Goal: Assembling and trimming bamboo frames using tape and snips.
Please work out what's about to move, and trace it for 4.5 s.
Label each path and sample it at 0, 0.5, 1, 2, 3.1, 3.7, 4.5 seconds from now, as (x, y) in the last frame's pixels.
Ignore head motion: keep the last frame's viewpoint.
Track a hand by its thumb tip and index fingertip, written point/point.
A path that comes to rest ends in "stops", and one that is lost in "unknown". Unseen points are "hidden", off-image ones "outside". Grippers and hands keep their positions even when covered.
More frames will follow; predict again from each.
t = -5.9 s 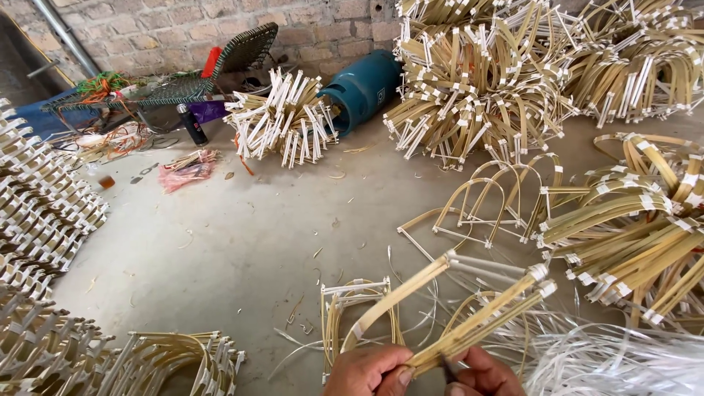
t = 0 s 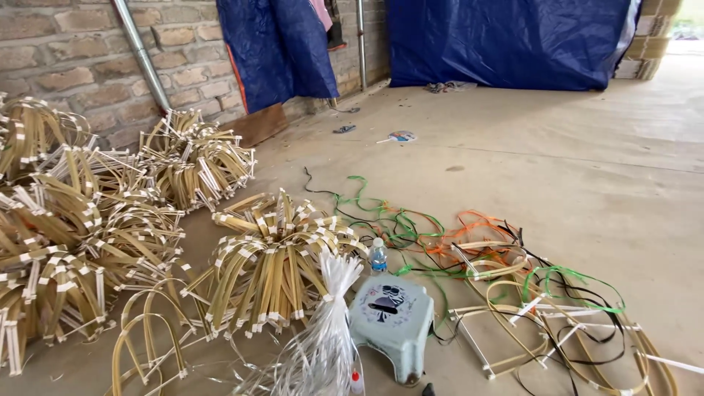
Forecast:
arched bamboo frame with white crossbar: hidden hidden (173, 341) outside outside outside outside

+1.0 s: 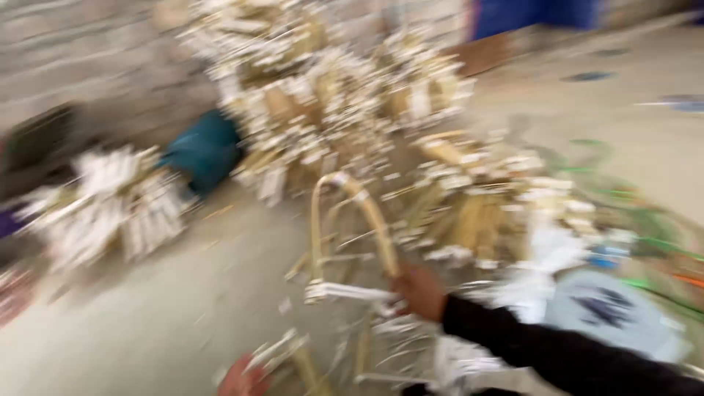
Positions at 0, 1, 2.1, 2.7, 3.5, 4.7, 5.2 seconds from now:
arched bamboo frame with white crossbar: (352, 236) outside (280, 375) outside outside stops
arched bamboo frame with white crossbar: hidden (287, 272) (287, 272) (287, 272) (278, 265) outside outside
left hand: (249, 379)/(260, 363) outside outside outside outside outside outside
right hand: (391, 281)/(389, 282) outside (314, 392)/(310, 387) (320, 326)/(319, 311) (320, 292)/(317, 284) outside outside

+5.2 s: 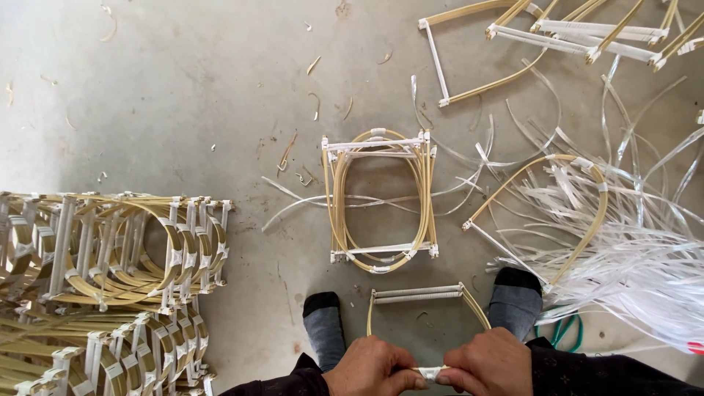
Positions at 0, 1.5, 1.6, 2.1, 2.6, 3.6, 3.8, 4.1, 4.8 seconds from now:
arched bamboo frame with white crossbar: (425, 330) (403, 281) (404, 280) (396, 253) (368, 210) (362, 194) (362, 194) (362, 194) hidden
arched bamboo frame with white crossbar: (479, 52) (479, 52) (479, 52) (479, 52) (479, 52) (456, 47) (448, 74) (444, 0) (365, 198)
arched bamboo frame with white crossbar: (556, 20) (556, 20) (556, 20) (556, 20) (556, 20) (556, 20) (556, 20) (556, 20) (513, 40)
left hand: (420, 385)/(410, 379) (342, 224)/(372, 227) (340, 220)/(369, 220) (351, 241)/(356, 219) (325, 200)/(312, 176) (320, 210)/(302, 187) (305, 203)/(288, 183) (291, 176)/(286, 161) (320, 200)/(305, 173)
right hand: (443, 379)/(461, 379) (439, 253)/(424, 244) (438, 246)/(424, 238) (445, 203)/(431, 206) (428, 176)/(430, 147) (477, 106)/(463, 81) (471, 110)/(471, 105) (489, 43)/(499, 32) (519, 95)/(529, 63)

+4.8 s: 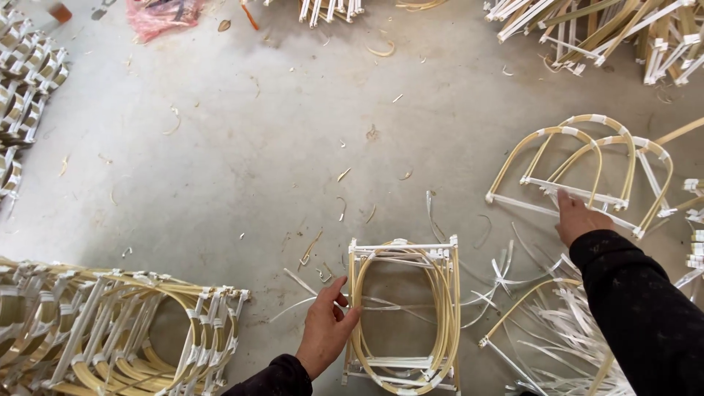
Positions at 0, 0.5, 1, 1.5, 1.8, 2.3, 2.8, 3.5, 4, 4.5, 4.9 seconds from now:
arched bamboo frame with white crossbar: (544, 176) (424, 263) (402, 309) (402, 309) (402, 309) (402, 309) hidden hidden hidden hidden hidden
arched bamboo frame with white crossbar: (583, 162) (583, 162) (583, 162) (583, 162) (567, 189) (536, 191) (409, 313) (409, 313) (421, 324) (431, 328) (431, 328)
arched bamboo frame with white crossbar: (611, 185) (611, 185) (616, 186) (572, 261) (577, 274) stops
stack of bamboo frames: (404, 316) (404, 316) (404, 316) (404, 316) (404, 316) (404, 316) (404, 316) (404, 316) (421, 323) (431, 327) (431, 327)
translucent white plastic tie strip: (315, 293) (315, 293) (315, 293) (315, 293) (315, 293) (315, 293) (315, 293) (315, 293) (315, 293) (322, 312) (311, 318)
left hand: (359, 309)/(345, 277) (351, 292)/(347, 273) (353, 303)/(347, 273) (350, 304)/(346, 275) (352, 308)/(345, 277) (347, 299)/(344, 276) (347, 291)/(348, 274) (334, 286)/(338, 284) (353, 305)/(374, 310) (367, 314)/(365, 300) (344, 310)/(340, 309)
right hand: (552, 224)/(560, 198) (464, 341)/(467, 334) (575, 217)/(586, 178) (539, 276)/(558, 283) (578, 247)/(575, 228) (642, 174)/(617, 168) (476, 220)/(466, 208) (477, 280)/(475, 278) (468, 304)/(456, 314) (534, 250)/(526, 238) (385, 312)/(385, 308)

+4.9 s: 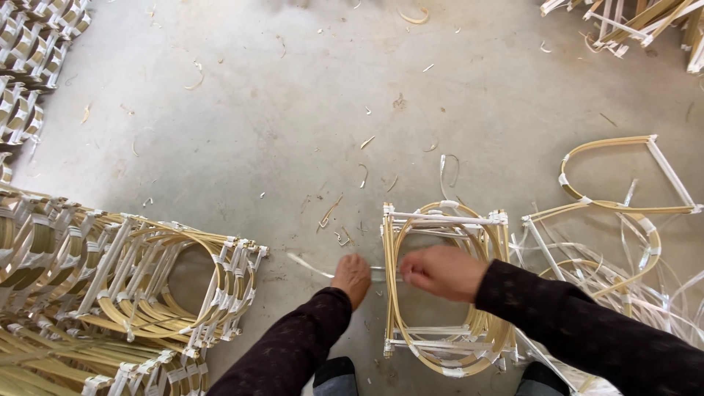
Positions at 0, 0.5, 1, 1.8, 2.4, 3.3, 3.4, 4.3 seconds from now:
translucent white plastic tie strip: (341, 275) (358, 282) (361, 280) (384, 295) (427, 314) (428, 287) (430, 288) (427, 268)
left hand: (360, 278)/(356, 277) (356, 299)/(367, 299) (363, 298)/(368, 299) (337, 277)/(342, 279) (421, 298)/(417, 298) (368, 282)/(377, 285) (370, 286)/(379, 291) (411, 288)/(411, 294)
right hand: (409, 278)/(408, 275) (420, 272)/(414, 270) (448, 290)/(456, 292) (443, 283)/(436, 278) (426, 286)/(419, 274) (437, 262)/(441, 267) (441, 261)/(442, 266) (419, 273)/(411, 258)

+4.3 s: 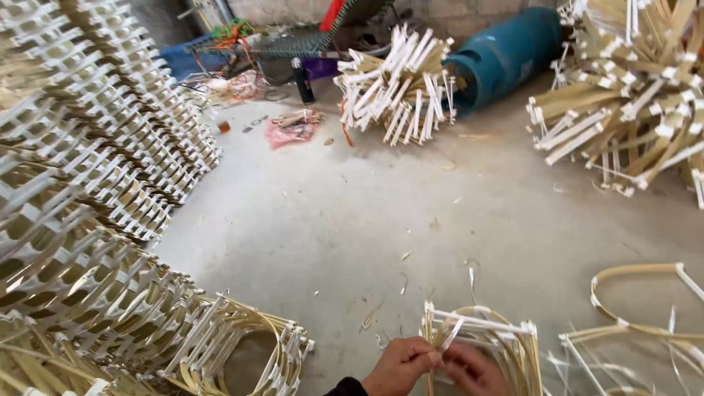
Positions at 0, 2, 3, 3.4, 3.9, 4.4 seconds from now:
translucent white plastic tie strip: (449, 340) (439, 357) (412, 365) (412, 365) hidden hidden
translucent white plastic tie strip: hidden hidden outside outside (539, 378) (537, 374)
left hand: (437, 362)/(437, 370) (440, 365)/(431, 360) outside/(489, 390) (476, 386)/(475, 384) (472, 386)/(467, 380) (486, 391)/(470, 388)
right hand: (450, 366)/(441, 350) (452, 353)/(445, 352) (572, 326)/(563, 312) outside (570, 377)/(558, 374) (572, 379)/(561, 371)

